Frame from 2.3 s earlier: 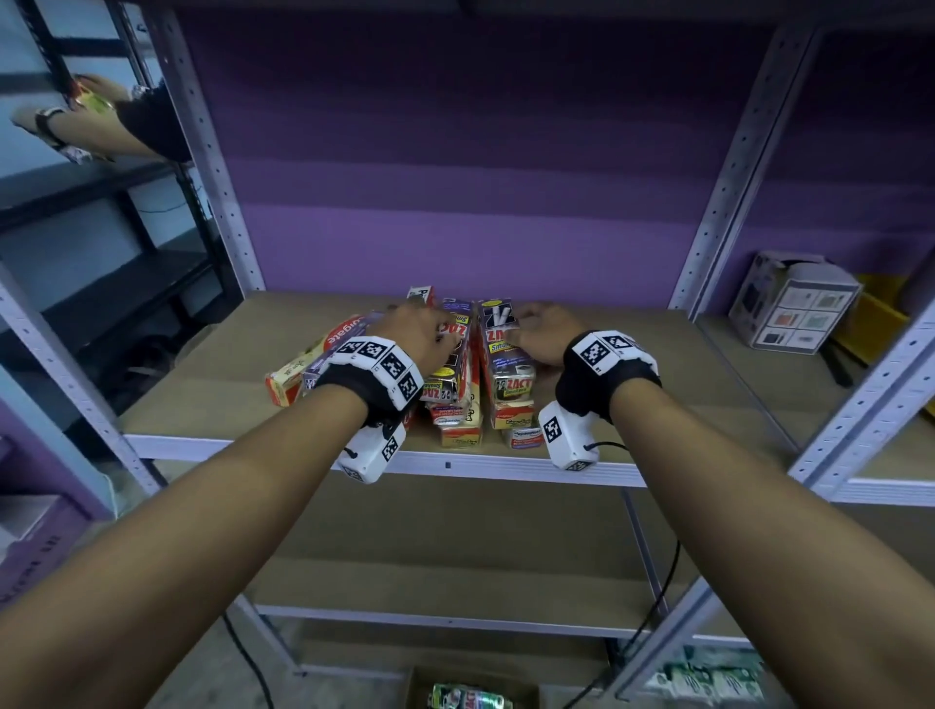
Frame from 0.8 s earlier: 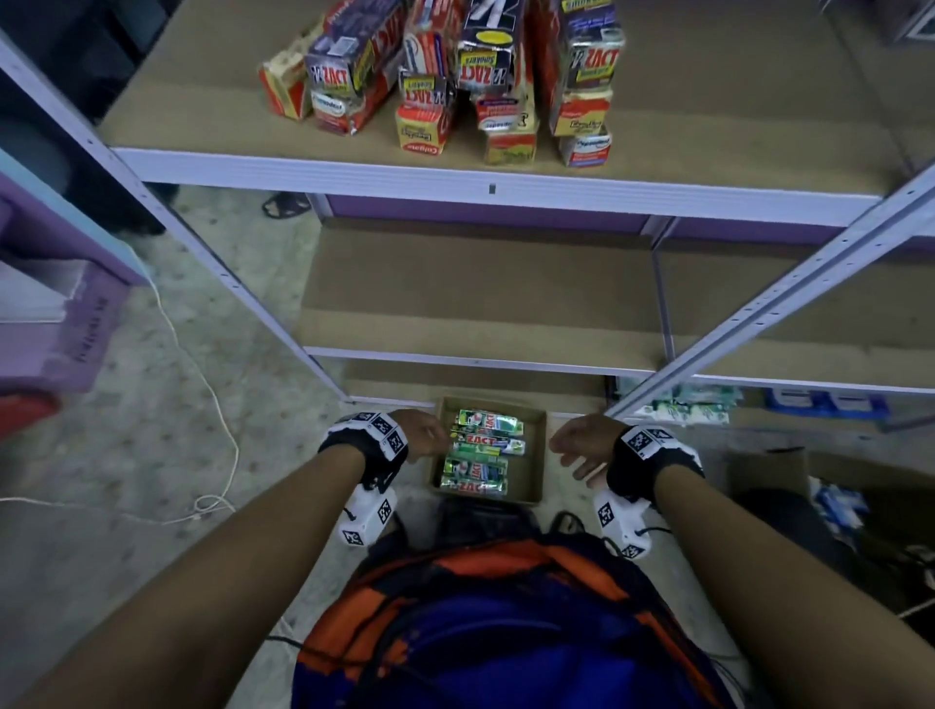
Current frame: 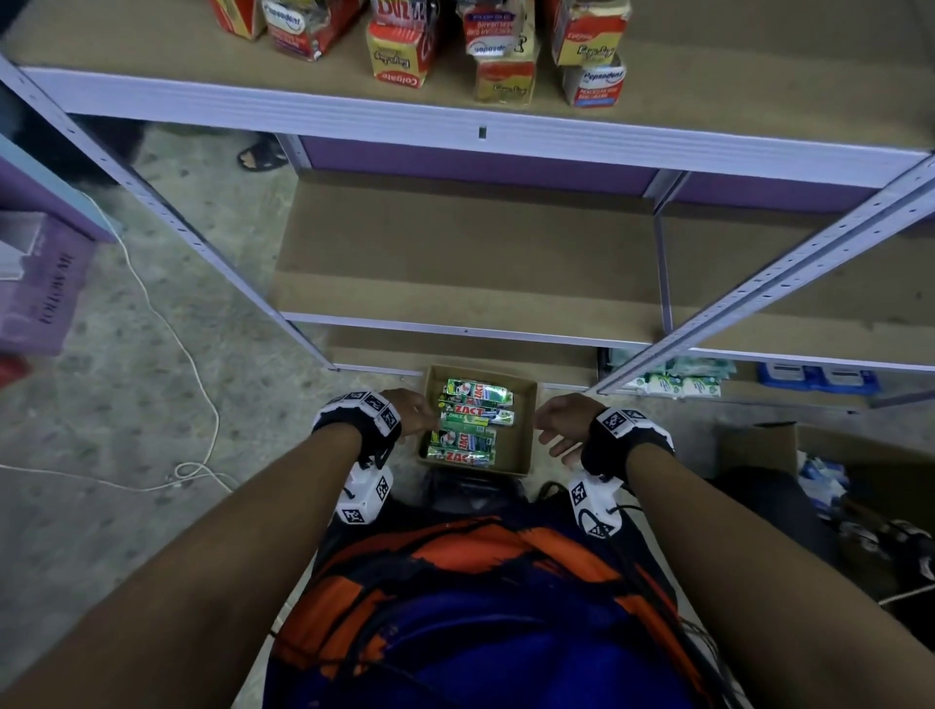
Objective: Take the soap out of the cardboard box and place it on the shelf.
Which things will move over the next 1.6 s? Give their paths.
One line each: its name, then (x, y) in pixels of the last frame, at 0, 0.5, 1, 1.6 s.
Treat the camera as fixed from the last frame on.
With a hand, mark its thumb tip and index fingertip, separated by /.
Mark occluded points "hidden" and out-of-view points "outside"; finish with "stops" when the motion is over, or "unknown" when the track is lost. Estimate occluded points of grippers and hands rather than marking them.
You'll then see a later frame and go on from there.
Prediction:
left hand: (445, 422)/(436, 425) (451, 389)/(448, 393) stops
right hand: (539, 420)/(539, 426) (519, 393)/(520, 398) (494, 396)/(494, 398) (494, 400)/(492, 396)

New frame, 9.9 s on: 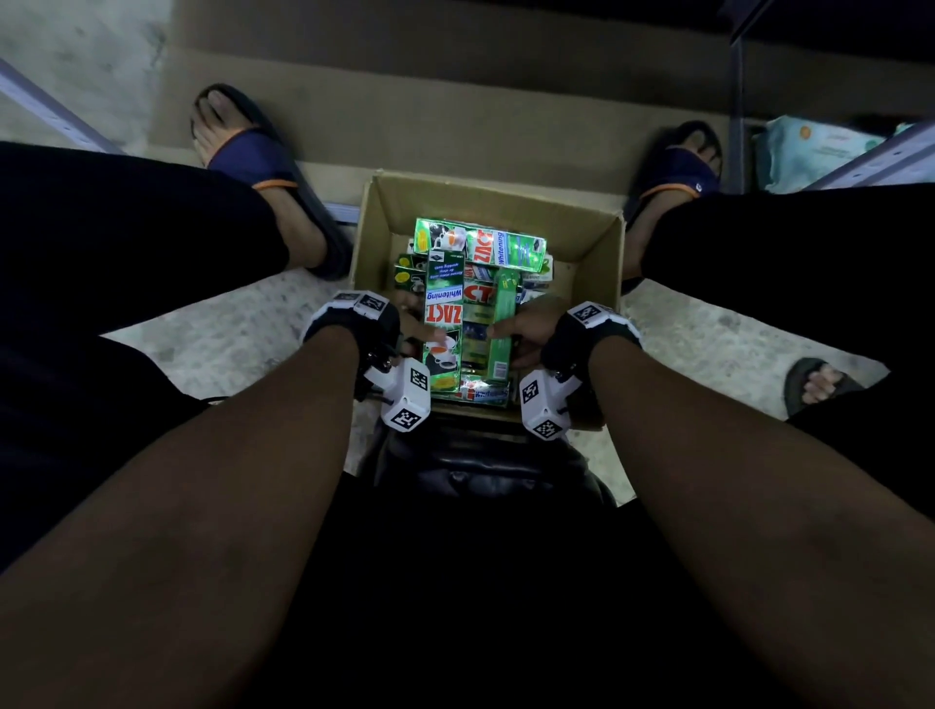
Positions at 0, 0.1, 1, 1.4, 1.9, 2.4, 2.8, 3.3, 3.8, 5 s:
green Zact Whitening toothpaste box: (443, 319) (445, 317) (441, 271) (436, 159) outside outside outside outside outside outside
slim green toothpaste box: (503, 325) (506, 320) (525, 279) (557, 181) outside outside outside outside outside outside
left hand: (450, 349)/(435, 331) (447, 348)/(436, 330) (443, 312)/(414, 262) (437, 239)/(402, 149) outside outside outside outside outside (444, 277)/(435, 273)
right hand: (486, 335)/(494, 337) (490, 329)/(497, 333) (503, 299)/(514, 272) (525, 219)/(546, 179) outside outside outside outside outside (512, 271)/(517, 267)

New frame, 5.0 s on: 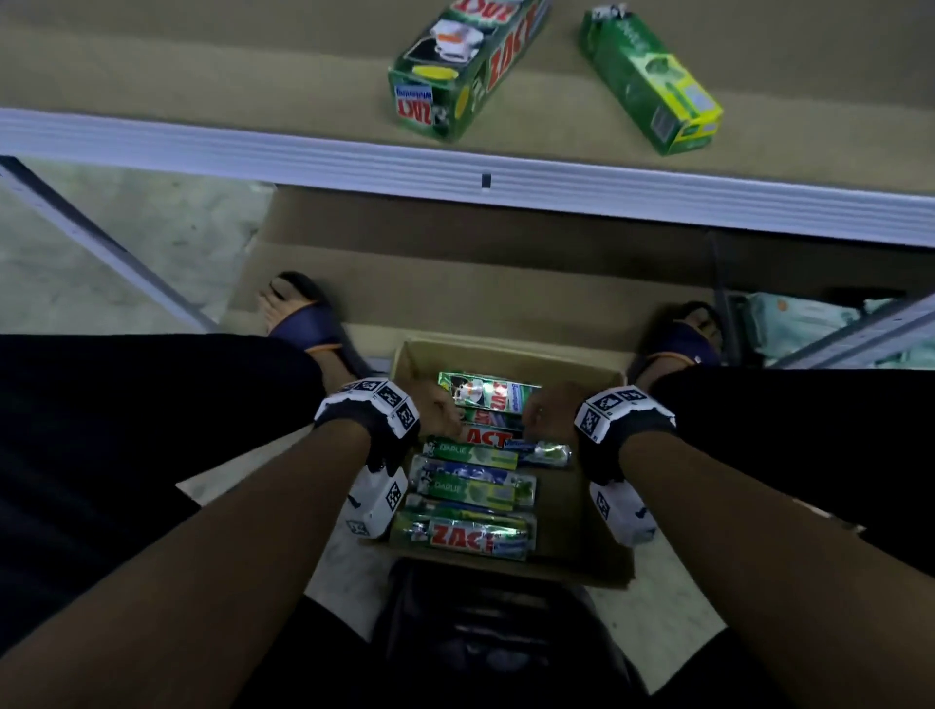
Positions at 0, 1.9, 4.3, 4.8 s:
green and yellow Darlie toothpaste box: (470, 455) (471, 456) hidden (451, 458)
green Zact Whitening toothpaste box: (485, 437) (499, 438) (510, 466) (510, 467)
left hand: (464, 430)/(456, 425) (449, 466)/(445, 442) unknown
right hand: (527, 425)/(531, 419) (521, 464)/(525, 438) (486, 462)/(520, 472) (493, 480)/(518, 478)

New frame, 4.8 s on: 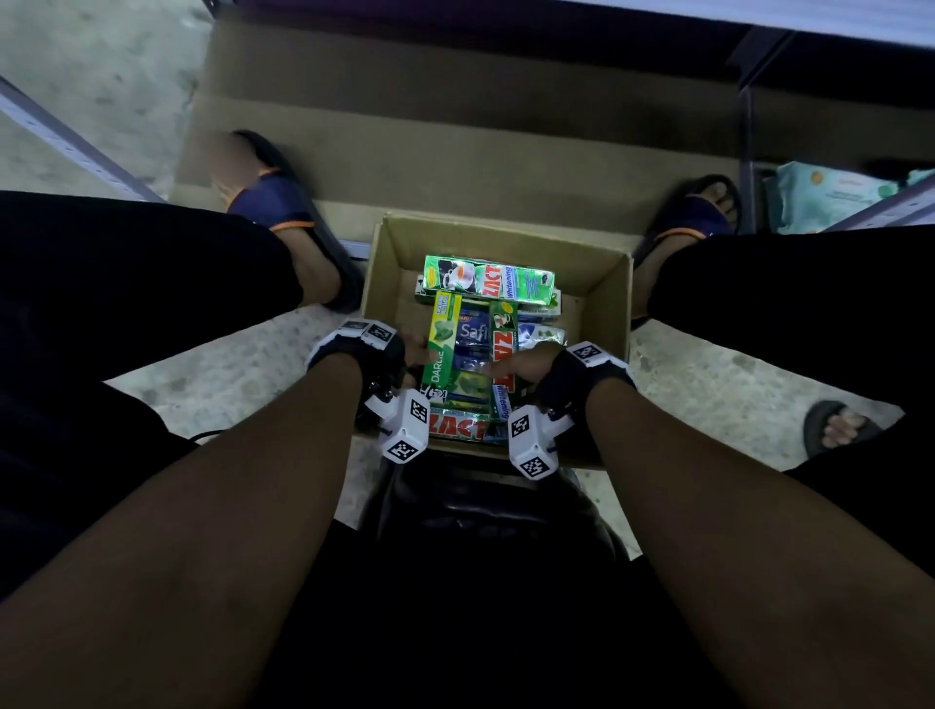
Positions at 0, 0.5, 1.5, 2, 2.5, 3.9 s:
green and yellow Darlie toothpaste box: (440, 346) (442, 327) outside outside outside outside
green Zact Whitening toothpaste box: (503, 358) (521, 335) (594, 85) outside outside outside
left hand: (462, 389)/(476, 371) (439, 340)/(424, 334) (369, 16)/outside outside outside outside
right hand: (485, 370)/(511, 369) (495, 364)/(533, 338) (525, 159)/(570, 88) outside outside outside

